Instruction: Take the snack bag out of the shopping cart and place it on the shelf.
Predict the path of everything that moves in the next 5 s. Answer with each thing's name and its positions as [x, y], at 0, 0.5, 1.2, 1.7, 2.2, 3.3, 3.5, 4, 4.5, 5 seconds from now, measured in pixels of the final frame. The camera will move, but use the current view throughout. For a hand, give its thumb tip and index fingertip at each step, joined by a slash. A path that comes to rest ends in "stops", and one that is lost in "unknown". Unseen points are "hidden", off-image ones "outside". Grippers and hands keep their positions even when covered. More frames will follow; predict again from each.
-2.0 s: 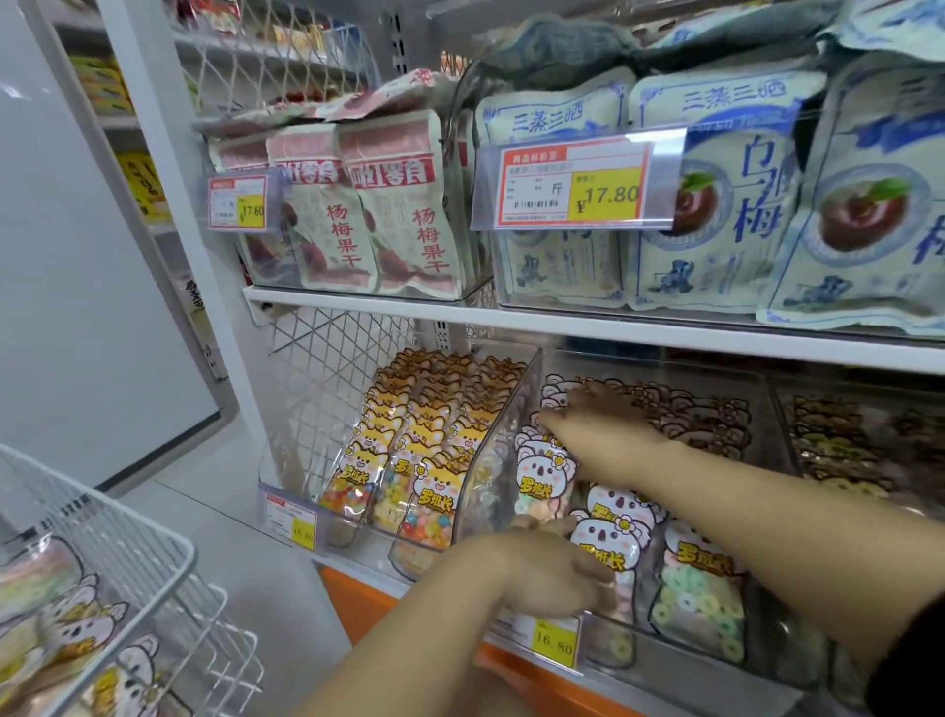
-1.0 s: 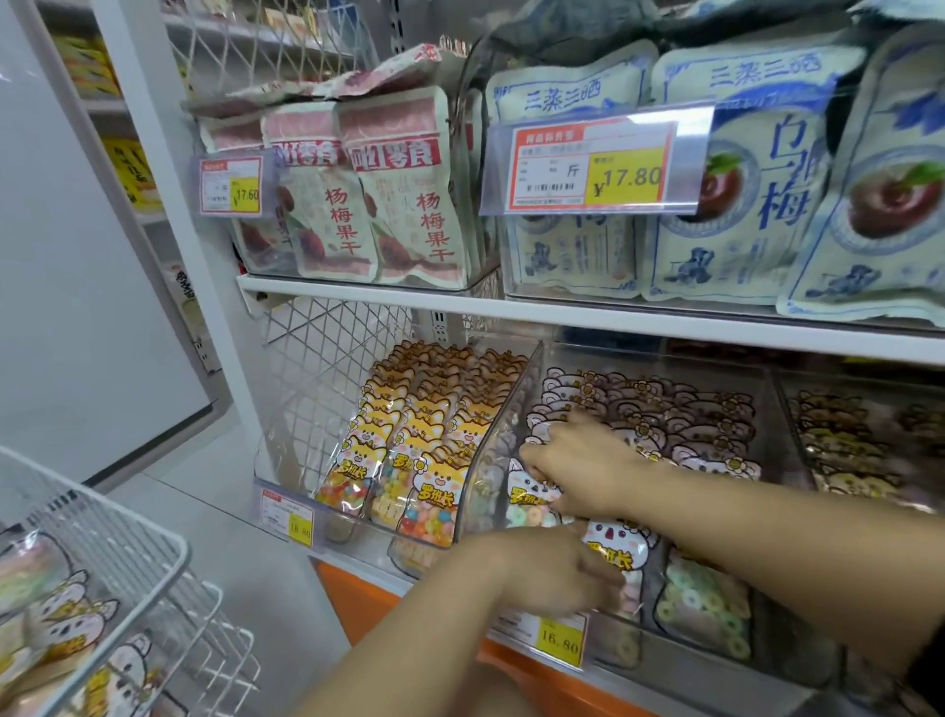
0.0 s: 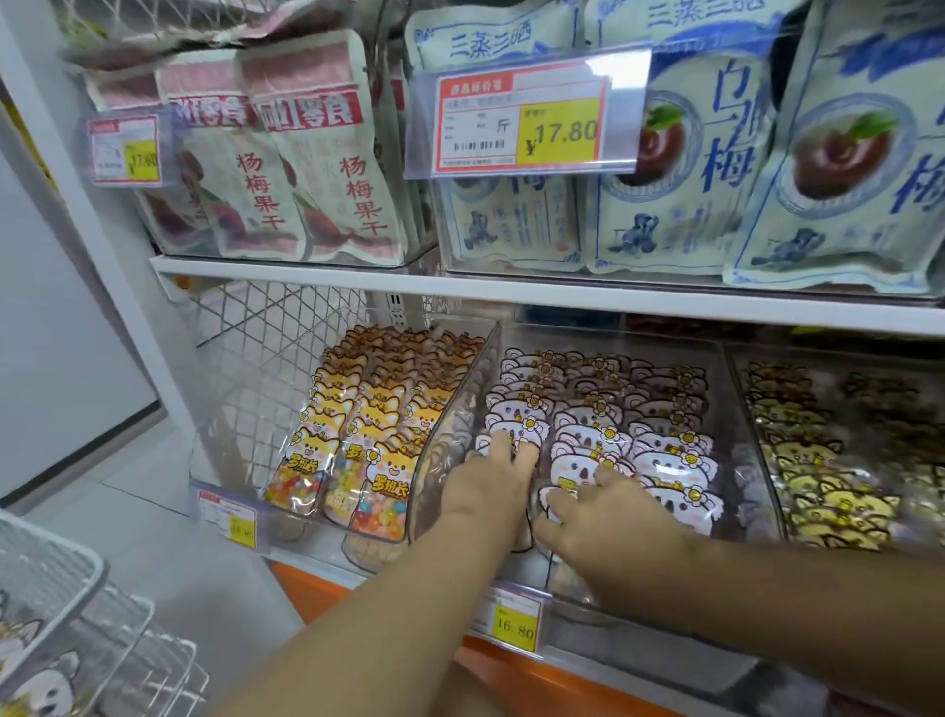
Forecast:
left hand: [495, 505]/[514, 447] [493, 486]/[513, 454] [199, 570]/[244, 483] outside outside outside outside outside outside outside
right hand: [583, 552]/[548, 521] [560, 553]/[537, 495] [305, 526]/[302, 485] outside outside/[86, 664] outside outside outside outside outside

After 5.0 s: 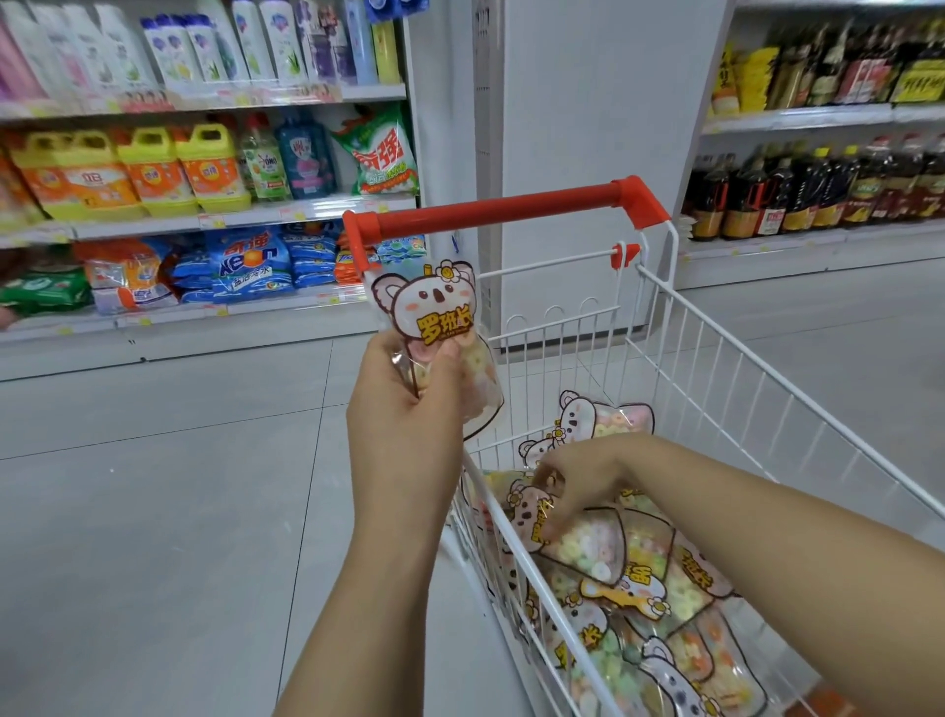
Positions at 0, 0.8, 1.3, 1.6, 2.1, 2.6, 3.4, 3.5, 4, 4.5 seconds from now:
koala candy bag: [442, 349] [507, 359] [455, 339] [533, 344] outside hidden hidden hidden hidden hidden
koala candy bag: [569, 535] [574, 377] [518, 350] [590, 365] outside hidden hidden hidden hidden hidden
koala candy bag: [607, 420] [607, 420] [601, 434] [679, 359] outside hidden hidden hidden hidden hidden
left hand: [450, 341]/[444, 325] [574, 371]/[505, 315] [516, 353]/[440, 288] [593, 368]/[516, 290] outside/[940, 437] unknown
right hand: [539, 541]/[537, 487] [596, 301]/[581, 341] [622, 434]/[625, 434] [671, 359]/[690, 383] outside unknown

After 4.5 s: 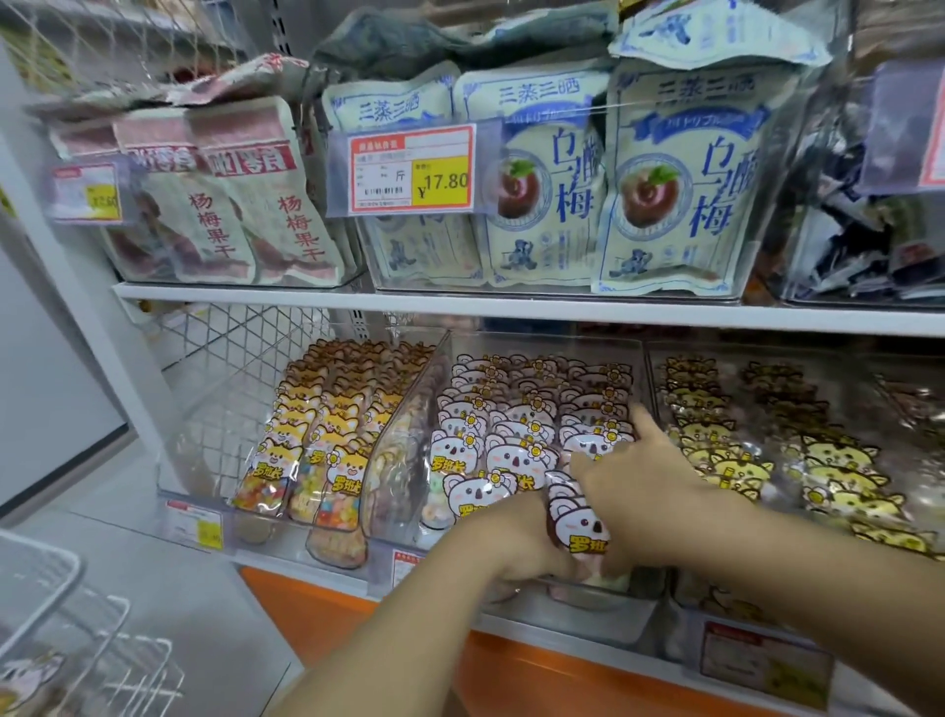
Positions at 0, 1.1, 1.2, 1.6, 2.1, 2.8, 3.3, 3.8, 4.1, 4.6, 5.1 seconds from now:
koala candy bag: [588, 547] [587, 562] [586, 578] hidden hidden hidden hidden hidden hidden hidden hidden
left hand: [592, 578]/[579, 551] [510, 546]/[506, 519] [496, 529]/[500, 500] [38, 597]/[58, 550] outside outside outside outside outside outside outside
right hand: [600, 556]/[578, 449] [564, 541]/[512, 500] [540, 531]/[497, 483] [85, 625]/[118, 590] outside outside outside outside outside outside outside

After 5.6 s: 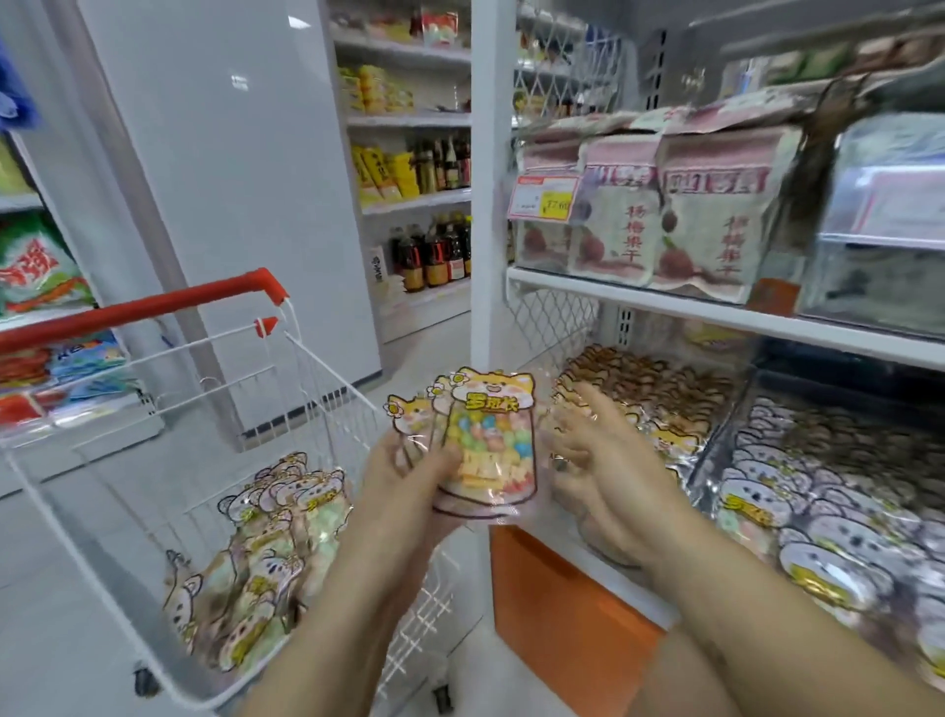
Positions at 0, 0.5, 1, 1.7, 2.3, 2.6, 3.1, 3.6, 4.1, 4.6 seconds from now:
orange fox candy bag: [418, 429] [557, 382] hidden hidden hidden hidden hidden hidden hidden hidden
pair of orange fox candy bags: [489, 444] [598, 395] [568, 457] [582, 467] [576, 478] stops
left hand: [460, 463]/[457, 438] [586, 435]/[549, 376] [550, 460]/[547, 442] [577, 484]/[556, 454] [567, 489]/[557, 466] [565, 486]/[554, 469] [569, 491]/[551, 470] [589, 494]/[551, 476] stops
right hand: [549, 430]/[552, 379] [588, 387]/[618, 357] [575, 445]/[597, 404] [599, 424]/[594, 428] [602, 445]/[617, 447] [605, 451]/[622, 448] [618, 441]/[609, 425] [609, 437]/[598, 411] [619, 510]/[651, 474] [627, 511]/[645, 457]

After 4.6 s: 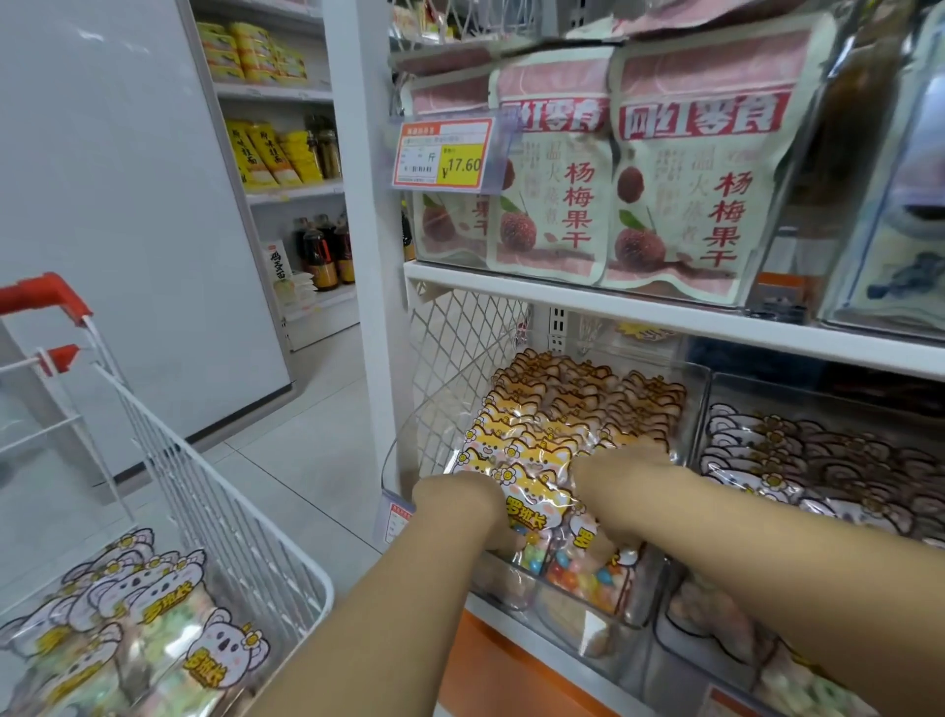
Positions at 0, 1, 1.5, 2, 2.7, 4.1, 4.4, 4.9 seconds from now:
koala candy bag: hidden outside [229, 713] outside outside outside outside outside
koala candy bag: hidden [85, 668] [85, 668] [85, 668] [85, 668] [85, 668] [85, 668] [109, 674]
left hand: [526, 543]/[477, 526] outside outside outside outside outside outside outside
right hand: [582, 570]/[596, 488] outside/[117, 695] outside/[255, 635] outside outside [11, 467]/outside [91, 553]/[147, 533] [128, 640]/[205, 528]

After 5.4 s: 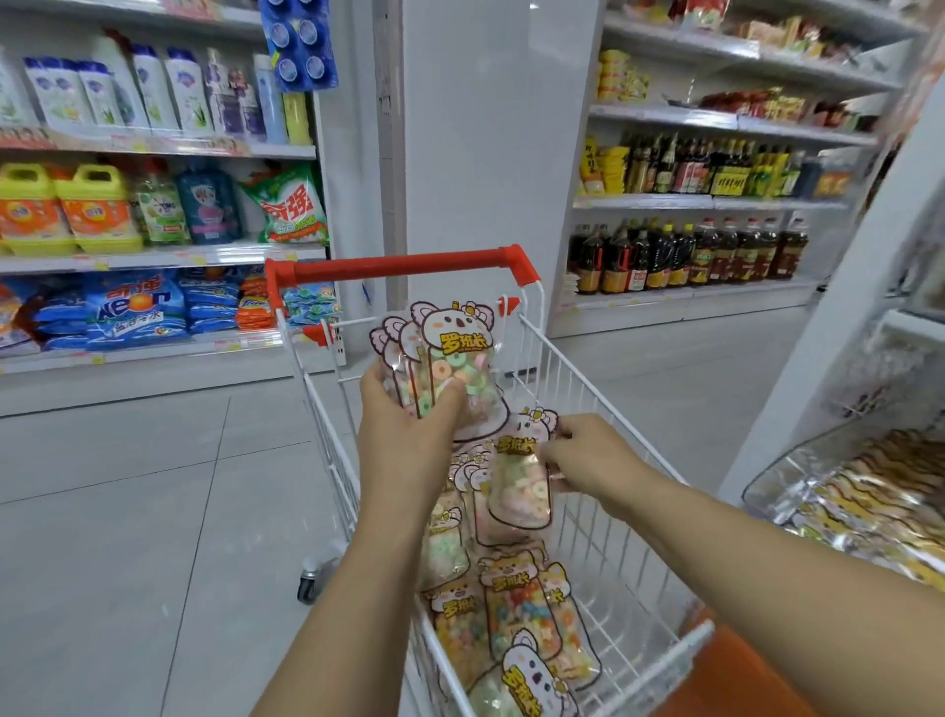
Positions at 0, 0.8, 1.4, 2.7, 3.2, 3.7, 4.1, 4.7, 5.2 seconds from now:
koala candy bag: [390, 367] outside outside outside outside hidden hidden hidden hidden
pair of koala candy bags: [459, 370] outside outside outside outside outside outside outside outside
koala candy bag: [521, 469] outside outside hidden hidden hidden hidden hidden hidden
left hand: [460, 378]/[396, 350] outside outside outside outside outside outside outside outside
right hand: [546, 460]/[539, 464] outside outside outside outside outside outside outside outside

